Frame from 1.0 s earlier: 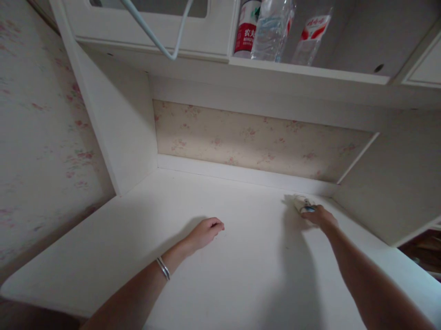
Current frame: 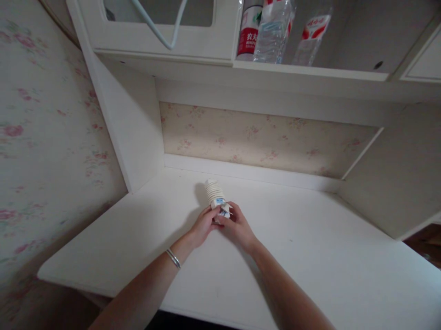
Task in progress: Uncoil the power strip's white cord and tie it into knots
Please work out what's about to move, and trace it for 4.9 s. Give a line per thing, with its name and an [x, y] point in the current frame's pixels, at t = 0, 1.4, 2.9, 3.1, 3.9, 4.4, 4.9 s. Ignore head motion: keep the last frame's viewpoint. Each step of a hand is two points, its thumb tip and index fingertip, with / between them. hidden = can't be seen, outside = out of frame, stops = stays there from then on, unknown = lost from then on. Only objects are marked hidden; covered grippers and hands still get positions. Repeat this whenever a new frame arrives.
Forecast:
white power strip with cord: [218, 199] [238, 248] [229, 219] [236, 231] [229, 222] [225, 209] [217, 203]
left hand: [220, 207]/[224, 206] [226, 229]/[228, 239] [219, 213]/[225, 224] [222, 223]/[228, 231] [220, 216]/[222, 227] [212, 207]/[216, 216] [209, 202]/[213, 207]
right hand: [222, 219]/[225, 204] [243, 221]/[226, 217] [227, 227]/[223, 230] [231, 225]/[222, 215] [252, 204]/[249, 203] [249, 203]/[248, 201] [260, 201]/[263, 198]

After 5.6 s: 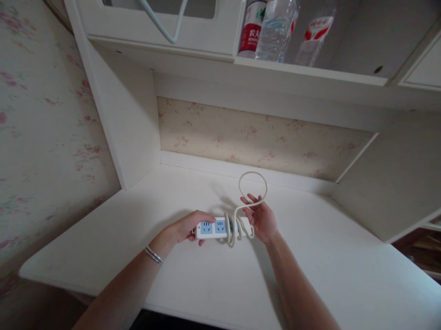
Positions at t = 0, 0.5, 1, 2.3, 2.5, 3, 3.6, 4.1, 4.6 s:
white power strip with cord: [223, 227] [211, 203] [218, 217] [202, 217] [188, 202] [203, 200] [193, 207] [204, 212] [190, 210]
left hand: [215, 220]/[214, 231] [202, 200]/[207, 207] [210, 211]/[211, 220] [196, 209]/[196, 219] [188, 197]/[187, 204] [191, 198]/[196, 204] [188, 203]/[186, 211] [192, 207]/[197, 212] [186, 206]/[185, 212]
right hand: [258, 198]/[249, 196] [261, 201]/[260, 198] [269, 200]/[270, 198] [288, 205]/[289, 201] [289, 205]/[291, 201] [257, 199]/[254, 198] [300, 215]/[300, 210] [251, 202]/[251, 201] [271, 199]/[272, 197]

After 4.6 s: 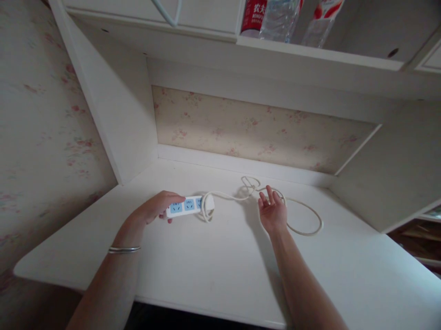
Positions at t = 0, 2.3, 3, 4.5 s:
white power strip with cord: [190, 205] [153, 179] [153, 180] [212, 201]
right hand: [272, 192]/[274, 191] [301, 205]/[302, 203] [291, 203]/[289, 202] [264, 206]/[268, 202]

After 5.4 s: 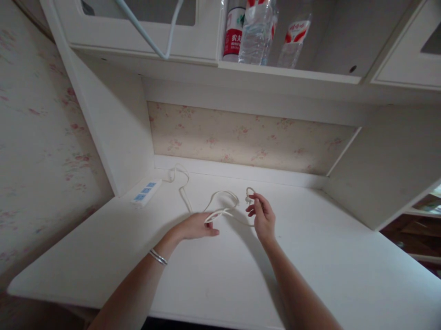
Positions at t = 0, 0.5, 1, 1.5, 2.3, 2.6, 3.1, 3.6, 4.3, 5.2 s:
white power strip with cord: [217, 212] [219, 208] [221, 195] [217, 194] [219, 202] [223, 213] [225, 212] [229, 206] [232, 207] [214, 203]
left hand: [217, 228]/[219, 224] [214, 210]/[217, 212] [202, 196]/[207, 198] [197, 191]/[202, 195] [201, 199]/[192, 201] [193, 196]/[191, 203] [210, 218]/[221, 215] [205, 203]/[203, 206] [192, 193]/[188, 202] [185, 191]/[181, 193]
right hand: [258, 201]/[255, 195] [257, 198]/[250, 194] [251, 201]/[249, 196] [244, 205]/[238, 206] [288, 210]/[280, 201] [297, 216]/[288, 207] [242, 223]/[238, 205] [257, 207]/[258, 202] [276, 203]/[276, 208] unknown

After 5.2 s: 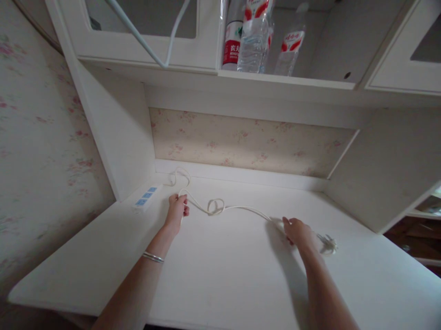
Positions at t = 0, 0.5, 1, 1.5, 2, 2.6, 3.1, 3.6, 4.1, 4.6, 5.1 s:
white power strip with cord: [216, 207] [222, 208] [222, 207] [222, 201] [220, 204] [228, 206] [223, 224] [220, 231] [222, 226] [221, 217] [220, 204]
left hand: [187, 195]/[183, 197] [186, 202]/[185, 203] [188, 200]/[187, 199] [208, 199]/[205, 192] [227, 207]/[229, 202] [224, 213]/[230, 206] [213, 200]/[217, 205] [202, 194]/[206, 197] [202, 195]/[205, 203] [204, 199]/[197, 209] [182, 187]/[179, 201]

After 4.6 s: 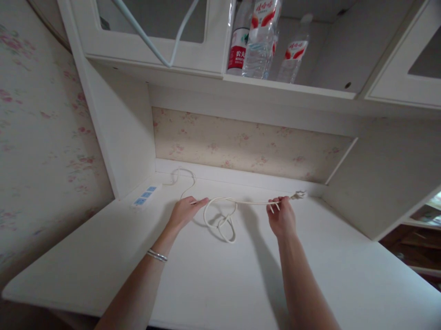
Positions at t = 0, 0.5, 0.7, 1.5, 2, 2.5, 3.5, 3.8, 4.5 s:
white power strip with cord: [220, 218] [220, 205] [216, 205] [227, 221] [222, 226] [217, 235] [220, 237] [223, 235] [245, 217]
left hand: [204, 200]/[197, 210] [183, 188]/[179, 201] [184, 187]/[184, 197] [231, 225]/[237, 222] [226, 213]/[226, 219] [214, 203]/[214, 205] [216, 209]/[221, 202] [220, 211]/[224, 210] [205, 208]/[196, 213]
right hand: [285, 196]/[280, 199] [312, 209]/[306, 210] [296, 201]/[287, 201] [240, 201]/[233, 208] [233, 206]/[231, 206] [231, 217]/[228, 208] [227, 226]/[221, 213] [238, 205]/[232, 207] [308, 208]/[298, 211]

